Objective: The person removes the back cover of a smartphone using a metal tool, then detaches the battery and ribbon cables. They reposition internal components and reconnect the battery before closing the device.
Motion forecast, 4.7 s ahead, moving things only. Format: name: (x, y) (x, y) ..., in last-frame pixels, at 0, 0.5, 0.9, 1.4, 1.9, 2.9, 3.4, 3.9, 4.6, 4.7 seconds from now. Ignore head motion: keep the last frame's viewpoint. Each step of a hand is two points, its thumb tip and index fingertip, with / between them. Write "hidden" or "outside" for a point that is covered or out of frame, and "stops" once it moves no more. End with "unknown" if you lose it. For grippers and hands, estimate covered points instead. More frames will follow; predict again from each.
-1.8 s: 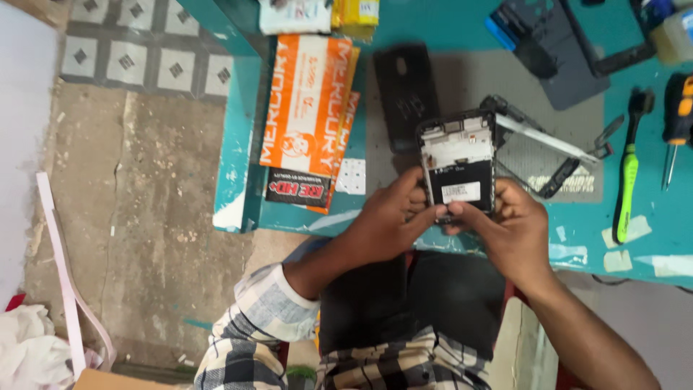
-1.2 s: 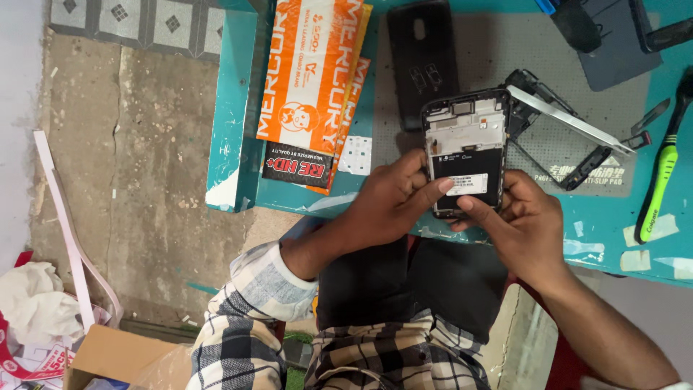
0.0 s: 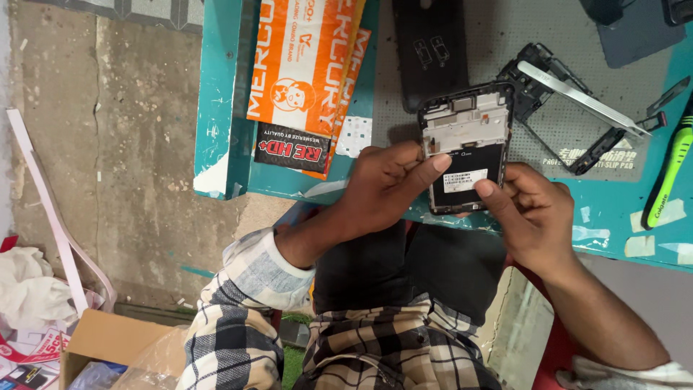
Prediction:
black smartphone with cracked screen and open back: (466, 148) (465, 160) (472, 177) (466, 166) (471, 175) (454, 196) (470, 187) (465, 186) (463, 175) (468, 169)
left hand: (440, 165)/(446, 168) (436, 165)/(416, 189) (445, 184)/(422, 195) (446, 174)/(431, 178) (455, 192)/(427, 188) (444, 174)/(425, 189) (451, 187)/(445, 179) (448, 183)/(435, 182) (449, 164)/(447, 117) (455, 185)/(450, 110)
right hand: (484, 182)/(479, 172) (489, 188)/(485, 185) (494, 186)/(482, 183) (485, 186)/(479, 188) (483, 181)/(502, 210) (466, 208)/(485, 219) (489, 197)/(486, 197) (487, 197)/(483, 184) (469, 227)/(484, 196) (470, 217)/(484, 199)

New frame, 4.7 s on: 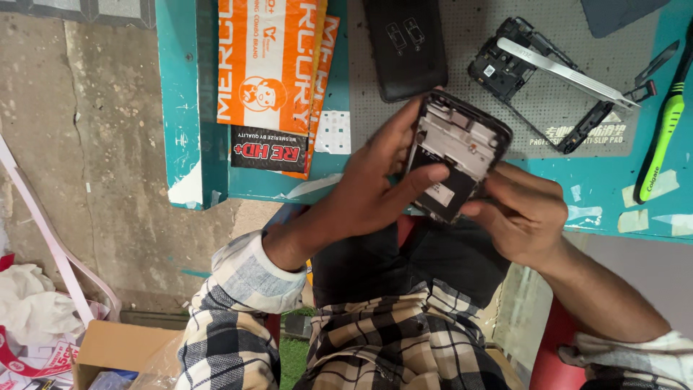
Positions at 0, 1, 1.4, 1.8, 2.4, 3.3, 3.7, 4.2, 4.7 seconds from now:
black smartphone with cracked screen and open back: (454, 156) (427, 210) (429, 191) (429, 186) (398, 147) (408, 137) (407, 140) (399, 150) (402, 160)
silver metal tweezers: (566, 73) (566, 73) (566, 73) (564, 74) (643, 156) (576, 211) (570, 241) (579, 201) (577, 196)
left hand: (439, 175)/(430, 96) (443, 245)/(446, 159) (445, 238)/(442, 144) (444, 235)/(431, 119) (393, 189)/(367, 80) (439, 193)/(372, 73) (439, 194)/(384, 68) (417, 172)/(407, 107) (421, 178)/(422, 131)
right hand: (460, 203)/(473, 184) (440, 218)/(445, 207) (448, 221)/(465, 182) (600, 128)/(610, 101) (601, 155)/(630, 148) (503, 189)/(530, 184) (484, 213)/(511, 203) (525, 185)/(553, 179) (515, 177)/(540, 169)

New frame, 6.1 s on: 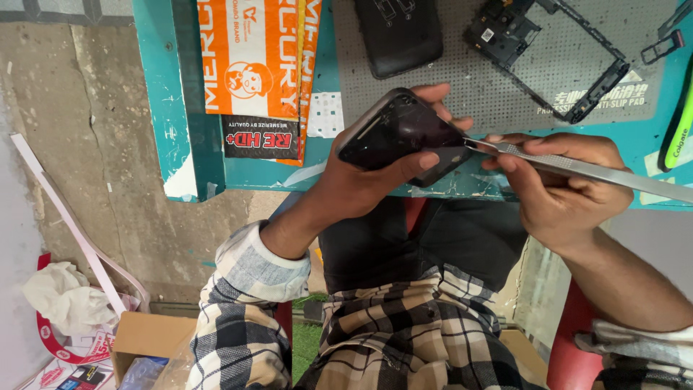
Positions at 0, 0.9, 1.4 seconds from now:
black smartphone with cracked screen and open back: (403, 136) (426, 104) (470, 45)
silver metal tweezers: (585, 170) outside outside
left hand: (434, 161)/(436, 99) (451, 105)/(418, 53) (502, 19)/outside
right hand: (510, 152)/(537, 139) (682, 67)/outside outside

